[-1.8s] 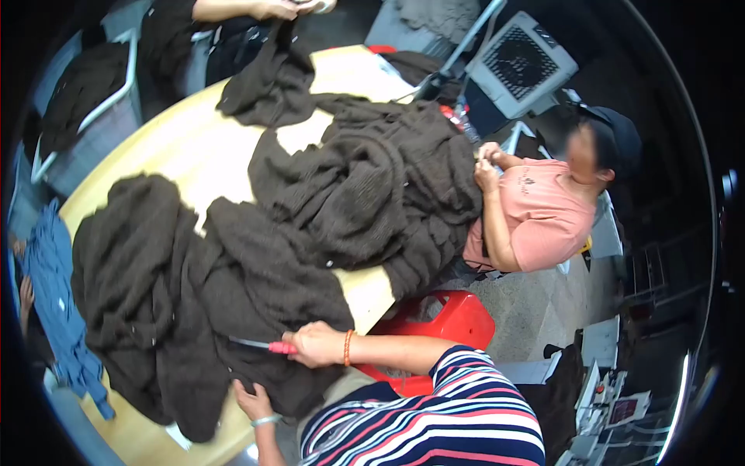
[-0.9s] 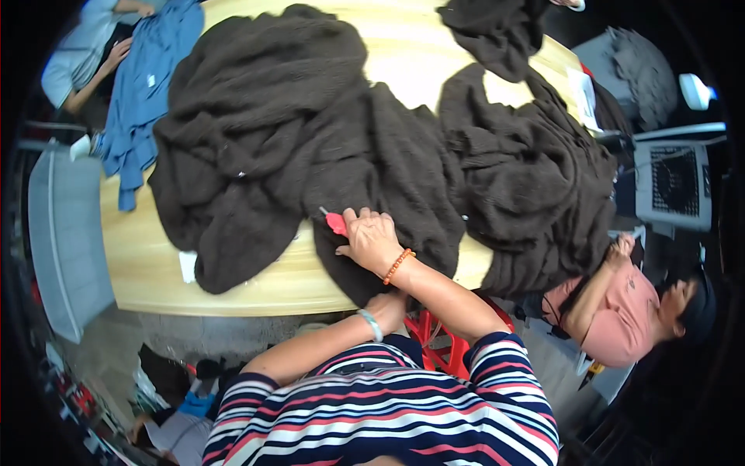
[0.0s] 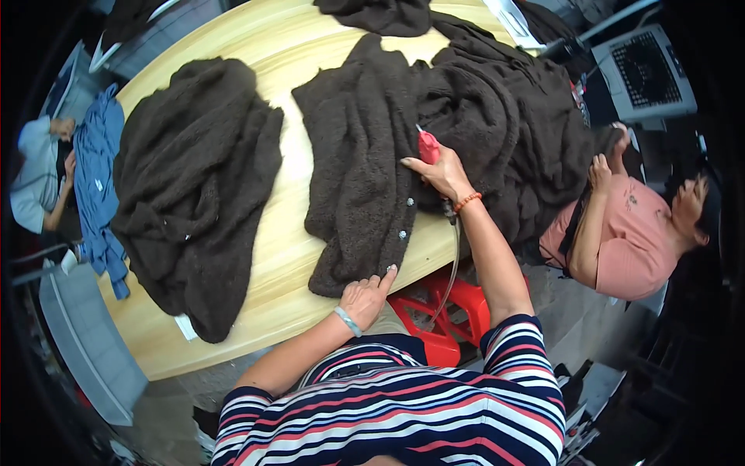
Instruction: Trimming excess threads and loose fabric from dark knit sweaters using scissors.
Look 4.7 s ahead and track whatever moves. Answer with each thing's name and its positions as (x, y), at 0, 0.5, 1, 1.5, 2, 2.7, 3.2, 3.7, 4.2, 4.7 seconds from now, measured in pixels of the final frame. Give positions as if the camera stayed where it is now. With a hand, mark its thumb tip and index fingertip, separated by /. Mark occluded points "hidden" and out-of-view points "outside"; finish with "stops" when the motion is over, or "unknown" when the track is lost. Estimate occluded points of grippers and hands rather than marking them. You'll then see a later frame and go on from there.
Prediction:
red-handled trimming tool: (427, 144) (344, 96) (399, 183) (376, 242) (367, 249) (369, 324) (372, 310) (384, 283) (369, 318) (385, 266)
dark brown knit cardigan: (363, 169) (304, 152) (300, 165) (301, 172) (300, 181) (296, 200) (297, 194) (304, 189) (289, 192) (302, 192)
left hand: (380, 294)/(392, 267) (370, 285)/(376, 255) (345, 218)/(342, 181) (348, 215)/(349, 185) (344, 226)/(340, 194) (332, 267)/(334, 241) (334, 269)/(337, 245) (343, 222)/(346, 194) (323, 279)/(329, 255) (300, 250)/(260, 219)
right hand: (410, 159)/(421, 149) (360, 107)/(358, 106) (401, 198)/(413, 193) (379, 256)/(391, 256) (368, 267)/(380, 266) (376, 342)/(388, 334) (376, 327)/(385, 319) (391, 298)/(403, 297) (379, 332)/(388, 323) (380, 278)/(391, 273)

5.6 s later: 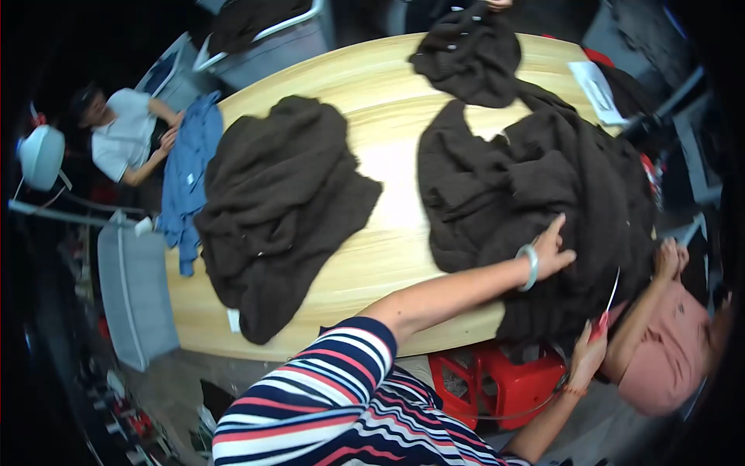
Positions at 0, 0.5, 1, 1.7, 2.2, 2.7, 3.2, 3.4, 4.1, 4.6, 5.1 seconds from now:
red-handled trimming tool: (604, 318) (474, 261) (347, 296) (342, 310) (319, 316) (320, 316) (301, 325) (297, 315) (447, 277) (419, 298) (384, 325)
dark brown knit cardigan: (541, 204) (501, 206) stops
dark brown knit cardigan: (279, 181) (269, 191) (274, 200) (273, 205) (275, 206) (277, 205) (273, 204) (271, 205) (300, 197) (342, 212) (340, 217)
left hand: (572, 258)/(560, 219) (242, 265)/(238, 245) (304, 258)/(292, 237) (261, 283)/(253, 263) (273, 286)/(261, 268) (288, 281)/(282, 276) (260, 294)/(257, 284) (261, 289)/(255, 281) (382, 314)/(390, 309) (360, 289)/(336, 264) (349, 286)/(349, 284)
right hand: (589, 322)/(602, 314) (466, 277)/(474, 260) (350, 312)/(356, 299) (344, 326)/(352, 316) (326, 328)/(332, 320) (327, 330)/(335, 323) (310, 337)/(315, 329) (303, 328)/(308, 319) (426, 287)/(427, 280) (412, 310)/(420, 302) (385, 345)/(395, 337)

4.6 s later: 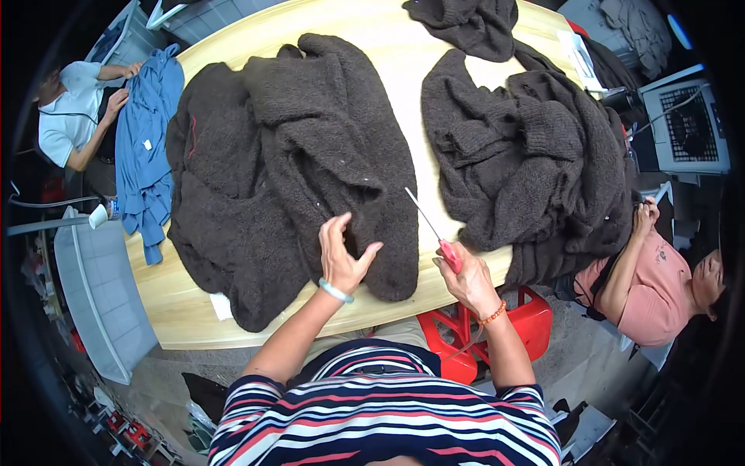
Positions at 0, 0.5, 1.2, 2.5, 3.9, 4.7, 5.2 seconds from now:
red-handled trimming tool: (445, 247) (409, 279) (405, 273) (374, 249) (378, 278) (435, 275) hidden
dark brown knit cardigan: (343, 157) (330, 160) (317, 155) (319, 149) (320, 166) (391, 126) (644, 131)
left hand: (375, 243)/(349, 216) (353, 240)/(352, 239) (340, 242)/(338, 240) (300, 188)/(297, 182) (311, 239)/(310, 248) (445, 225)/(438, 225) (642, 204)/(637, 197)
right hand: (439, 260)/(445, 251) (414, 301)/(421, 291) (411, 292)/(416, 281) (386, 265)/(392, 256) (388, 292)/(395, 280) (426, 282)/(430, 272) (611, 176)/(614, 164)

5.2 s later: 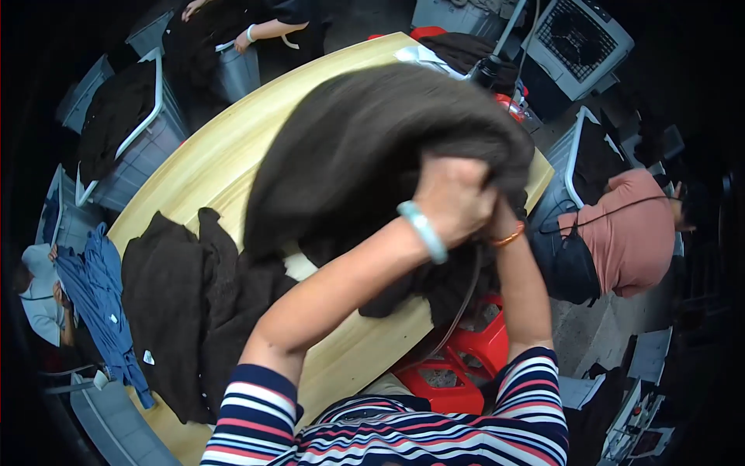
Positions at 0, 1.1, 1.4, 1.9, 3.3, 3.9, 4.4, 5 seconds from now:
red-handled trimming tool: hidden (280, 349) (269, 389) (281, 350) (275, 387) (270, 373) (213, 376) (193, 387)
dark brown knit cardigan: (390, 146) (406, 154) stops
dark brown knit cardigan with white label: (169, 303) (166, 318) (175, 320) (177, 333) (176, 313) (164, 312) (168, 318) (166, 323)
left hand: (491, 192)/(483, 187) (205, 367)/(197, 358) (221, 353)/(221, 344) (201, 327)/(198, 313) (215, 344)/(223, 338) (165, 386)/(146, 383) (204, 360)/(186, 347) (203, 369)/(186, 362)
right hand: (458, 180)/(455, 165) (294, 359)/(283, 345) (280, 394)/(280, 381) (287, 366)/(283, 353) (286, 393)/(289, 383) (278, 384)/(275, 373) (225, 380)/(227, 372) (206, 392)/(206, 381)

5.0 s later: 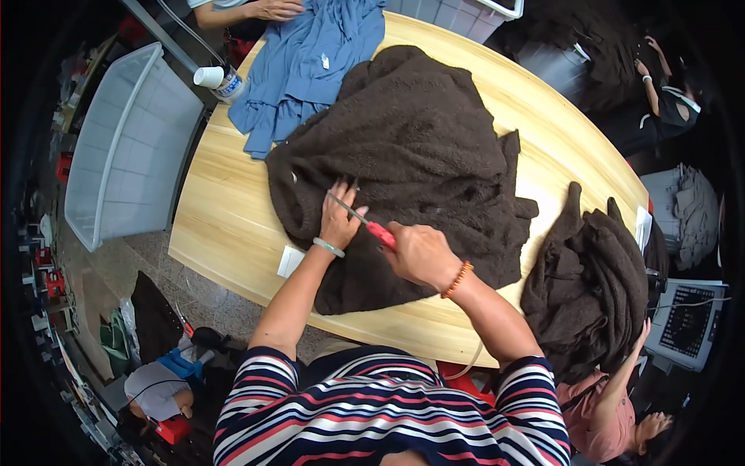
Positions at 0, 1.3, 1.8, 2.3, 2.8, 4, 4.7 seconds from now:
red-handled trimming tool: (374, 227) (391, 254) (429, 254) (497, 244) (493, 282) (460, 285) (456, 300)
dark brown knit cardigan with white label: (384, 140) (379, 143) (390, 139) (418, 175) (426, 179) (414, 178) (412, 192)
left hand: (361, 209)/(353, 184) (332, 191)/(331, 178) (321, 164)/(314, 154) (443, 287)/(448, 269) (416, 200)/(408, 197) (406, 228)/(408, 229) (395, 255)/(398, 247)
right hand: (389, 250)/(400, 240) (406, 273)/(414, 262) (434, 274)/(438, 261) (492, 262)/(497, 249) (491, 298)/(496, 286) (471, 301)/(477, 295) (462, 318)/(468, 308)

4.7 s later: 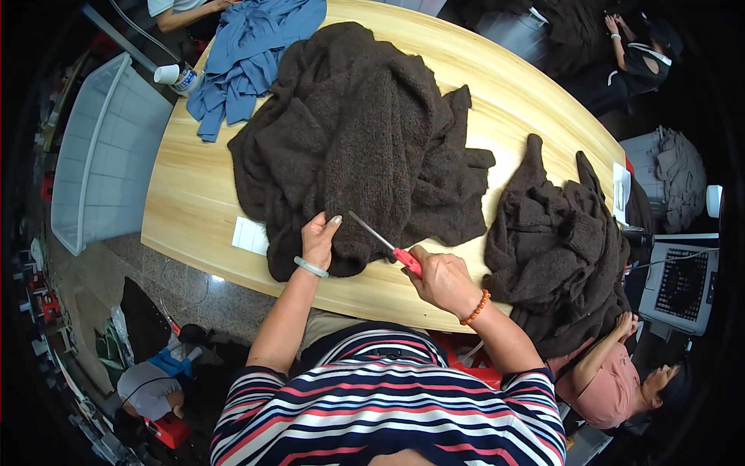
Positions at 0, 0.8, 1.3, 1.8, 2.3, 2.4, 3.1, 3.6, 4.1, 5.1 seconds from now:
red-handled trimming tool: (399, 253) (397, 253) (385, 222) (403, 245) (380, 236) (389, 223) (399, 273) (390, 266) (391, 278) hidden
dark brown knit cardigan with white label: (349, 151) (349, 146) (353, 136) (353, 131) (354, 134) (354, 134) (350, 146) (346, 145) (348, 144) (505, 203)
left hand: (339, 216)/(341, 208) (341, 188)/(344, 179) (340, 194)/(344, 192) (338, 170)/(339, 163) (333, 182)/(329, 177) (339, 183)/(334, 182) (336, 223)/(336, 216) (338, 226)/(336, 233) (346, 236)/(341, 245) (517, 323)/(526, 311)
right hand: (408, 271)/(414, 261) (408, 271)/(418, 263) (400, 241)/(412, 231) (412, 264)/(417, 251) (395, 258)/(404, 245) (401, 254)/(410, 237) (410, 289)/(417, 278) (408, 280)/(414, 269) (409, 292)/(412, 276) (496, 226)/(505, 196)

